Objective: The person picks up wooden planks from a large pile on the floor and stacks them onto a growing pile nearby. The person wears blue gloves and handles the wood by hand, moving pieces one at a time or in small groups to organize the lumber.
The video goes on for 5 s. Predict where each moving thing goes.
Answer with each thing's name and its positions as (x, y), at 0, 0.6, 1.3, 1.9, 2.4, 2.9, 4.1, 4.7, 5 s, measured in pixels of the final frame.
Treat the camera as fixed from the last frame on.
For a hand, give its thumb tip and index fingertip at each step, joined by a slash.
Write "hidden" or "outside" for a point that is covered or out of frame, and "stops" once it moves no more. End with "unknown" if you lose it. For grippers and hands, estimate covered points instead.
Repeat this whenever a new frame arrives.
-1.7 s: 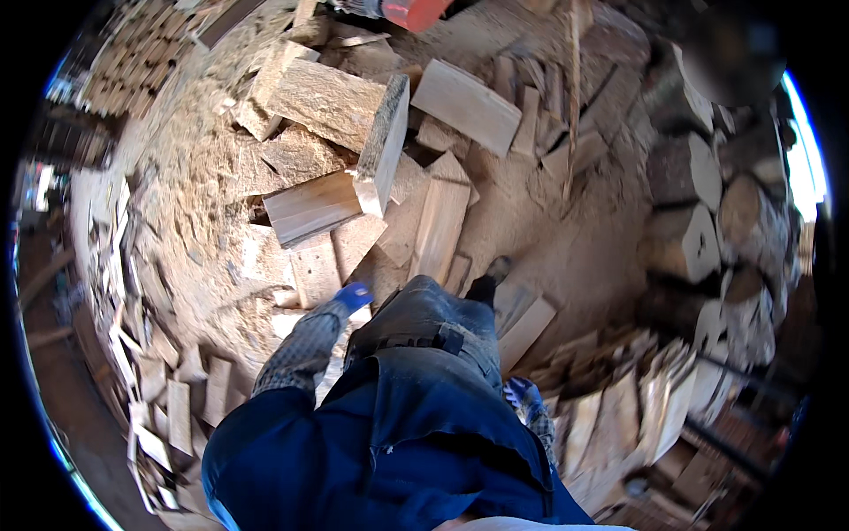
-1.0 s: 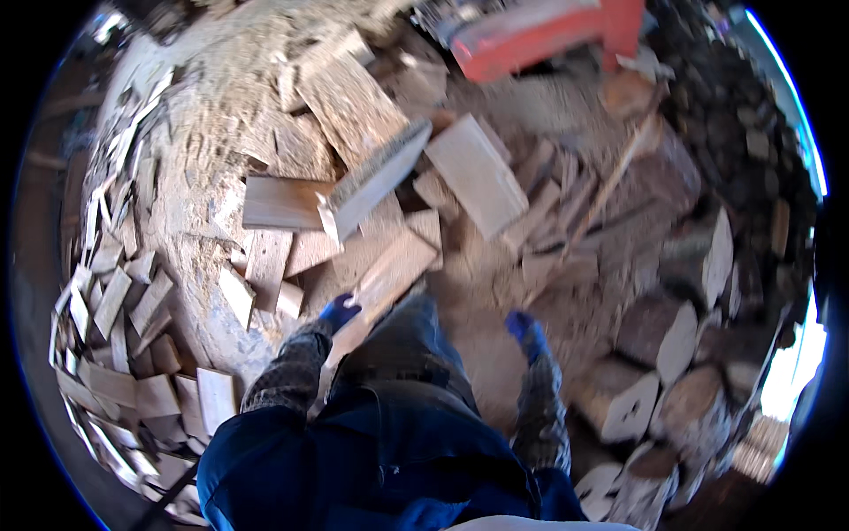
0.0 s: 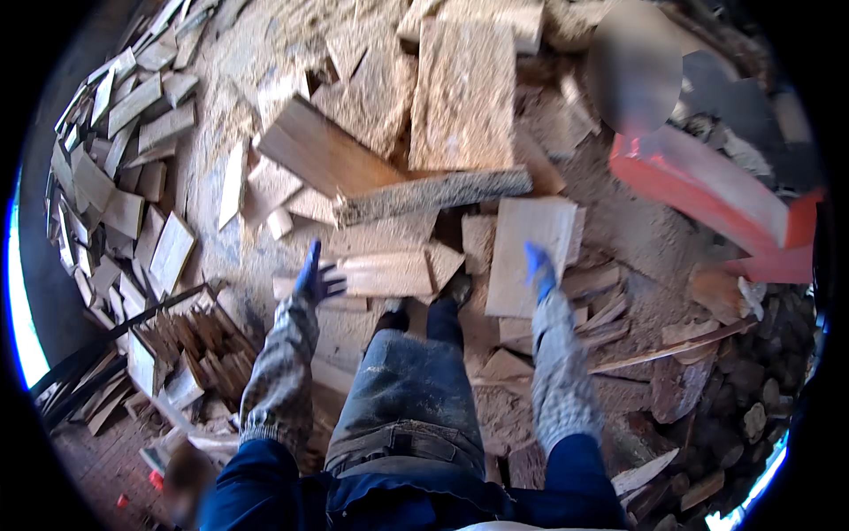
thick bark-edged plank: (431, 195) (424, 228) (372, 285) outside hidden hidden hidden hidden hidden
wide streaked plank: (325, 153) (325, 153) (325, 153) (325, 153) (325, 153) (347, 213) (317, 356) (316, 371) (323, 373)
orange-grained plank: (378, 275) (378, 275) (378, 275) (378, 275) (378, 275) (378, 275) (348, 274) (354, 273) (301, 298)
left hand: (311, 246)/(326, 265) (343, 236)/(359, 237) (239, 264)/(248, 261) (379, 286)/(379, 285) (359, 232)/(345, 231) (334, 260)/(338, 257) (324, 382)/(333, 386) (323, 386)/(332, 389) (327, 382)/(338, 386)
right hand: (523, 243)/(523, 252) (519, 169)/(524, 173) (502, 278)/(498, 277) (485, 302)/(490, 303) (521, 279)/(529, 270) (445, 259)/(450, 248) (371, 285)/(381, 285) (387, 283)/(393, 284) (324, 327)/(322, 313)

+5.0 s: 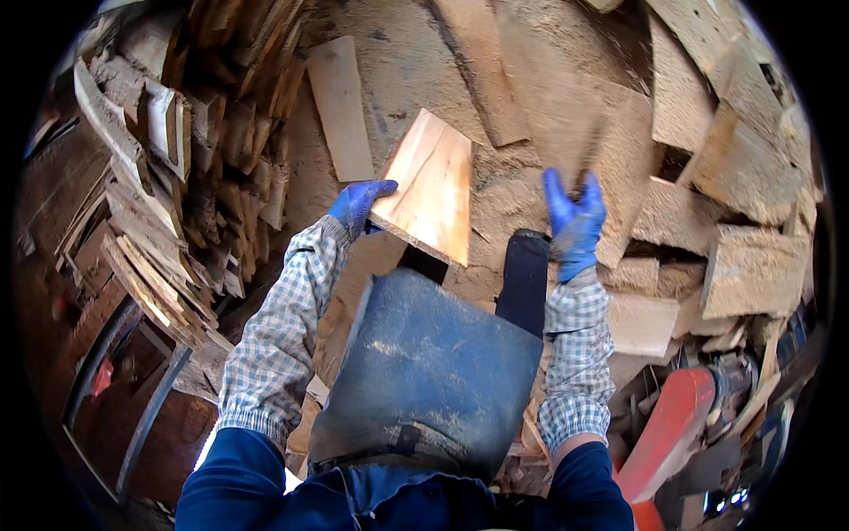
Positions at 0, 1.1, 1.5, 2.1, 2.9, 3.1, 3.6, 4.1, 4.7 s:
wide streaked plank: (427, 186) (395, 126) (384, 123) (375, 125) (369, 136) (376, 136) (389, 133) (389, 133) (369, 192)
orange-grained plank: (564, 93) (422, 173) (417, 175) (414, 180) (414, 196) (417, 198) (417, 202) (417, 202) (411, 216)
brown bark-edged plank: (484, 66) (484, 66) (484, 66) (484, 66) (484, 66) (434, 55) (434, 51) (427, 64) (419, 188)
left hand: (394, 184)/(392, 197) (359, 196)/(360, 187) (360, 202)/(360, 191) (364, 201)/(361, 189) (363, 219)/(358, 204) (363, 223)/(356, 207) (425, 87)/(409, 86) (429, 76)/(434, 84) (347, 161)/(322, 161)
right hand: (552, 178)/(569, 161) (541, 115)/(535, 123) (518, 91)/(549, 83) (488, 99)/(509, 101) (505, 112)/(506, 123) (513, 101)/(499, 104) (485, 69)/(506, 65) (467, 71)/(473, 79) (472, 260)/(474, 276)

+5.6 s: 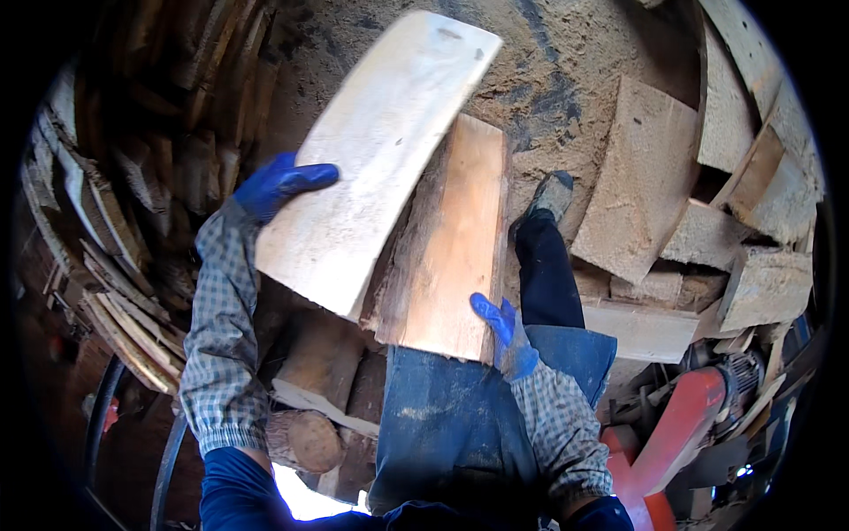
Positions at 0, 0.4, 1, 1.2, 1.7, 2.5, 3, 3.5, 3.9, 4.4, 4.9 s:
orange-grained plank: (395, 265) (400, 260) (409, 250) hidden hidden hidden hidden hidden hidden hidden hidden
brown bark-edged plank: (454, 239) (482, 249) (485, 270) (483, 271) (508, 357) outside hidden hidden hidden hidden hidden
thin pale plank: (371, 162) (431, 238) (469, 189) (473, 188) (469, 290) hidden hidden hidden hidden hidden hidden
left hand: (342, 174)/(347, 175) (403, 268)/(366, 234) (453, 183)/(434, 187) (460, 188)/(439, 186) (471, 300)/(464, 260) outside unknown
right hand: (481, 296)/(475, 289) (477, 288)/(469, 282) (529, 231)/(494, 222) (529, 228)/(492, 218) (533, 318)/(507, 300) outside unknown

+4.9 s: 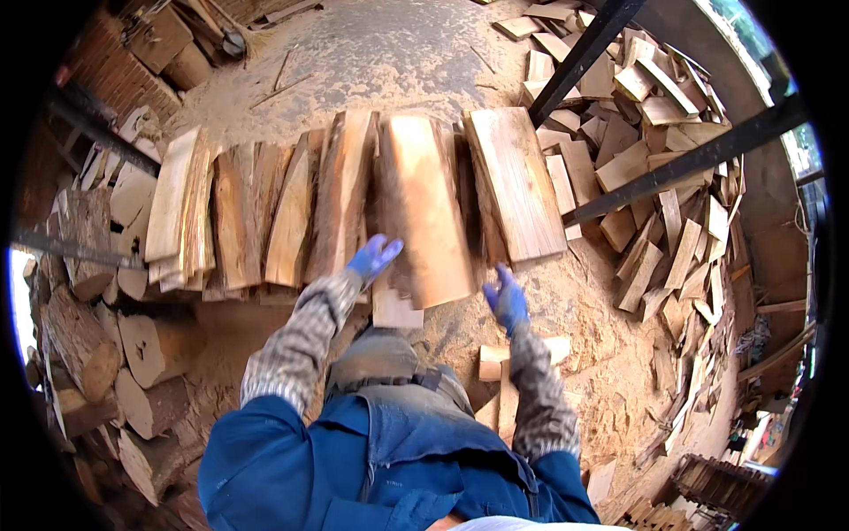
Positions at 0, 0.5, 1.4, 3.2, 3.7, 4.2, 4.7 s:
wide streaked plank: (497, 196) (434, 198) hidden hidden hidden hidden hidden
orange-grained plank: (477, 208) (418, 204) hidden hidden hidden hidden hidden
brown bark-edged plank: (427, 212) (389, 216) (432, 198) hidden hidden hidden (490, 229)
bright bark-edged slab: (554, 349) (554, 349) (554, 349) (554, 349) (554, 349) (546, 362) (524, 367)
wide knotty plank: (515, 401) (515, 401) (515, 401) (515, 401) (515, 401) (500, 404) (486, 411)
left hand: (402, 243)/(387, 236) (380, 184)/(359, 167) (434, 127)/(420, 116) (507, 340)/(505, 324) (528, 345)/(530, 325) (547, 350)/(541, 349) (514, 371)/(502, 364)
right hand: (486, 283)/(505, 267) (451, 297)/(444, 307) (470, 288)/(464, 296) (441, 425)/(430, 419) (496, 388)/(483, 379) (489, 414)/(485, 405) (481, 425)/(470, 416)

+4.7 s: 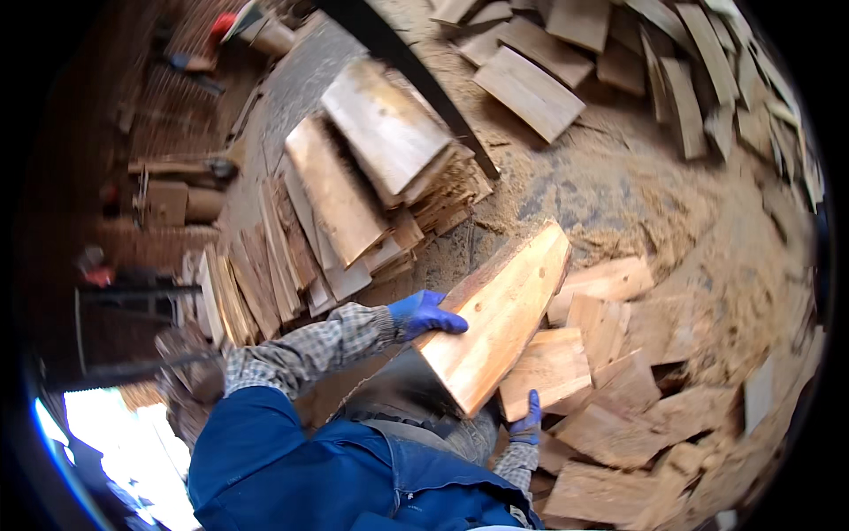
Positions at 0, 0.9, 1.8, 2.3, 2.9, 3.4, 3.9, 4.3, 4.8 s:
bright bark-edged slab: (494, 316) (340, 179) (340, 179) (340, 179) (340, 179) (340, 179) (340, 179) hidden hidden
wide knotty plank: (547, 372) (473, 363) (359, 390) (340, 409) (393, 108) (393, 108) (393, 108) (393, 108) hidden
left hand: (469, 327)/(470, 320) (379, 293)/(382, 288) (345, 387)/(364, 380) (324, 415)/(337, 406) (367, 162)/(383, 171) (382, 150)/(388, 151) (444, 289)/(448, 284) (550, 223)/(541, 223) (607, 317)/(613, 312)
right hand: (537, 392)/(527, 383) (485, 397)/(483, 380) (345, 418)/(368, 413) (336, 405)/(347, 405) (568, 138)/(567, 150) (527, 444)/(520, 447) (547, 372)/(540, 374) (523, 404)/(515, 401) (506, 419)/(495, 405)

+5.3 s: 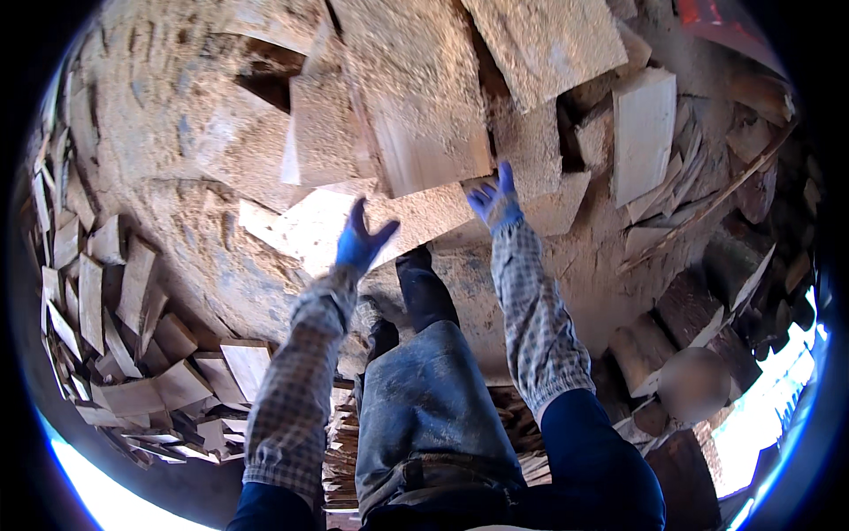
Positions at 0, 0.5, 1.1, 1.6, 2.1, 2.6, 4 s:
broad sawdust-covered slab: (418, 96) (423, 110) (419, 250) (349, 258) (180, 364) (81, 374) hidden
left hand: (397, 226)/(360, 197) (399, 166)/(378, 162) (357, 341)/(376, 333) (348, 315)/(348, 297) (207, 338)/(234, 331) (102, 374)/(113, 362) unknown
right hand: (507, 162)/(490, 172) (497, 158)/(479, 157) (511, 300)/(482, 295) (455, 239)/(456, 218) (273, 315)/(302, 292) (105, 332)/(126, 324) unknown

